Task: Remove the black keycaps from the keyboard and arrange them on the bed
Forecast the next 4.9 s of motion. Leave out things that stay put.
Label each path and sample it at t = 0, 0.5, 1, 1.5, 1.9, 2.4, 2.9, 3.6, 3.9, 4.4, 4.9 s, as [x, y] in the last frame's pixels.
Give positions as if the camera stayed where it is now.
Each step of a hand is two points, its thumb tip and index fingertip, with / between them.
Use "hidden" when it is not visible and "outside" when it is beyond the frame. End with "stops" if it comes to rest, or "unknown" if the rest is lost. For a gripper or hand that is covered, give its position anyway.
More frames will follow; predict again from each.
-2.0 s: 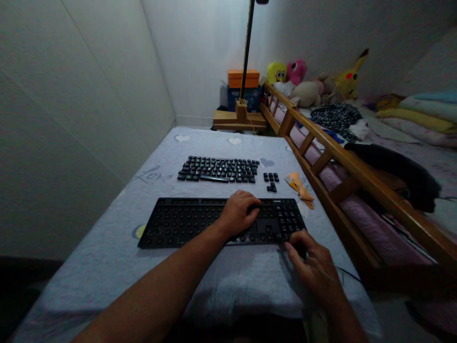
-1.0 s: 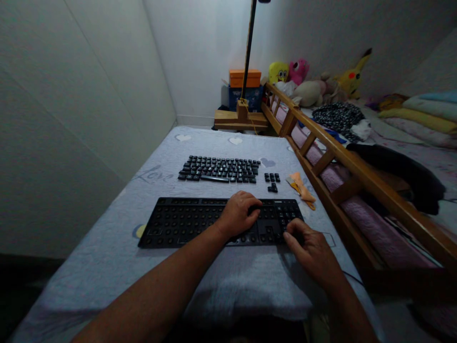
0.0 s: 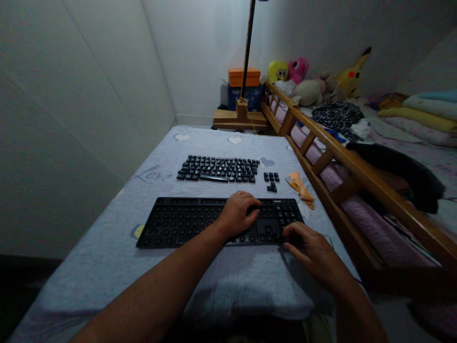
black keycap: [278, 237] [277, 237] [277, 234] [270, 219] [267, 215] [267, 213] [262, 211] [279, 188] stops
wire keycap puller with black handle: [297, 239] [296, 235] [296, 229] [290, 217] [285, 214] [291, 212] [277, 213] [292, 190] [291, 188] stops
left hand: [257, 211]/[262, 208] [257, 211]/[261, 208] [258, 214]/[262, 209] [268, 224]/[268, 211] [265, 220]/[267, 215] [263, 217]/[264, 212] [263, 215]/[264, 209] [259, 209]/[263, 204] stops
right hand: [287, 242]/[283, 240] [285, 238]/[282, 238] [285, 232]/[284, 232] [278, 219]/[276, 219] [274, 216]/[273, 215] [282, 214]/[278, 213] [268, 213]/[262, 208] [282, 191]/[280, 189] stops

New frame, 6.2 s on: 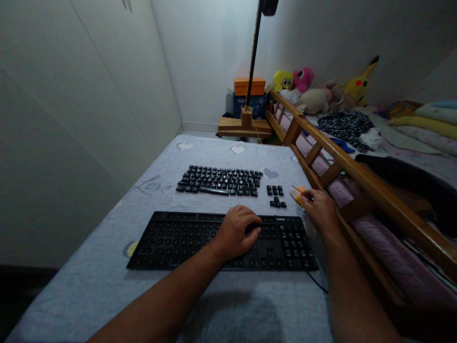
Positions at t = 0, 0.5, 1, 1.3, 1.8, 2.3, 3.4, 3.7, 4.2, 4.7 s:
wire keycap puller with black handle: [308, 197] [328, 196] [312, 199] [309, 200] [309, 201] [309, 202] [308, 195] [298, 176] [281, 162] [281, 160]
orange plastic packet: [300, 193] [300, 193] [300, 193] [302, 196] [306, 200] [306, 201] [304, 194] [295, 175] [279, 161] [274, 163]
right hand: [302, 196]/[300, 197] [330, 186]/[318, 189] [304, 198]/[308, 197] [300, 202]/[305, 202] [305, 207]/[307, 206] [307, 210]/[305, 207] [303, 200]/[301, 197] [294, 182]/[293, 179] [280, 167]/[280, 165] [276, 164]/[277, 162]

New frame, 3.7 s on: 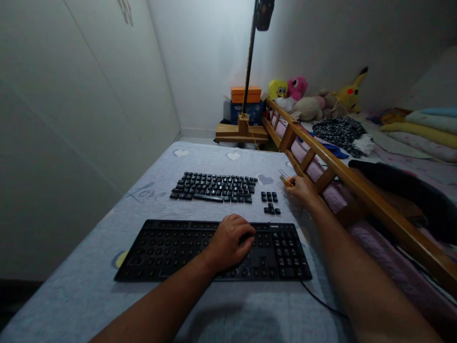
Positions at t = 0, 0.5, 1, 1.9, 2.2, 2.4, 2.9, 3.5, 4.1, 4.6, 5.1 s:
wire keycap puller with black handle: [292, 182] [276, 168] [276, 166] [276, 172] [274, 171] [280, 171] [318, 206] [300, 233] stops
orange plastic packet: [288, 181] [273, 167] [268, 169] [268, 169] [267, 169] [271, 173] stops
right hand: [289, 188]/[288, 185] [275, 173]/[275, 171] [271, 170]/[272, 168] [274, 178]/[273, 176] [271, 177]/[270, 176] [271, 175]/[275, 175] [312, 192]/[303, 202] [284, 233]/[283, 233] [289, 236]/[285, 238] [291, 232]/[285, 238] [291, 231]/[284, 236]

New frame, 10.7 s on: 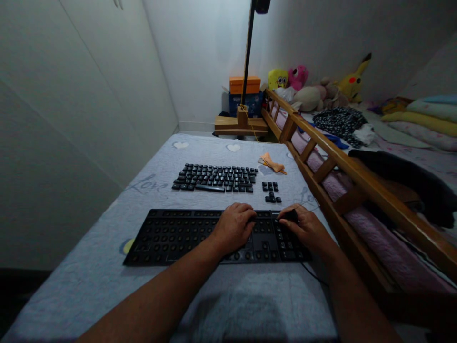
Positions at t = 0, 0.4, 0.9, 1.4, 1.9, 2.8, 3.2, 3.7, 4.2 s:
black keycap: [275, 218] [274, 216] [274, 214] [262, 220] [261, 221] [261, 221] [285, 193] [288, 184] [288, 183]
wire keycap puller with black handle: [291, 215] [290, 212] [292, 209] [279, 216] [279, 219] [276, 223] [299, 197] [296, 185] [295, 185]
left hand: [253, 224]/[258, 218] [253, 223]/[258, 218] [254, 224]/[259, 215] [262, 228]/[262, 218] [258, 227]/[259, 221] [260, 226]/[261, 220] [255, 221]/[259, 214] stops
right hand: [282, 219]/[279, 218] [281, 216]/[279, 216] [282, 214]/[279, 214] [270, 219]/[266, 218] [269, 220]/[268, 219] [265, 225]/[259, 219] [286, 196]/[283, 192] [289, 185]/[287, 183] [289, 186]/[287, 181]

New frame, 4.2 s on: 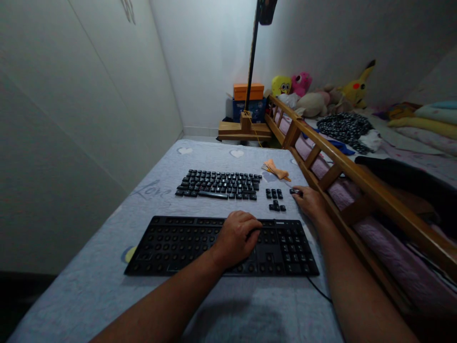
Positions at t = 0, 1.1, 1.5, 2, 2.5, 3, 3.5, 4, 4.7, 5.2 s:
wire keycap puller with black handle: [300, 192] [299, 191] [298, 191] [299, 191] [323, 187] [317, 225] [312, 231] [307, 234] stops
right hand: [294, 194]/[291, 189] [293, 192]/[291, 187] [292, 193]/[290, 189] [292, 193]/[291, 188] [321, 180]/[310, 184] [299, 223]/[300, 231] [298, 231]/[299, 231] [294, 234]/[295, 236] [295, 232]/[295, 237] [298, 232]/[297, 239]

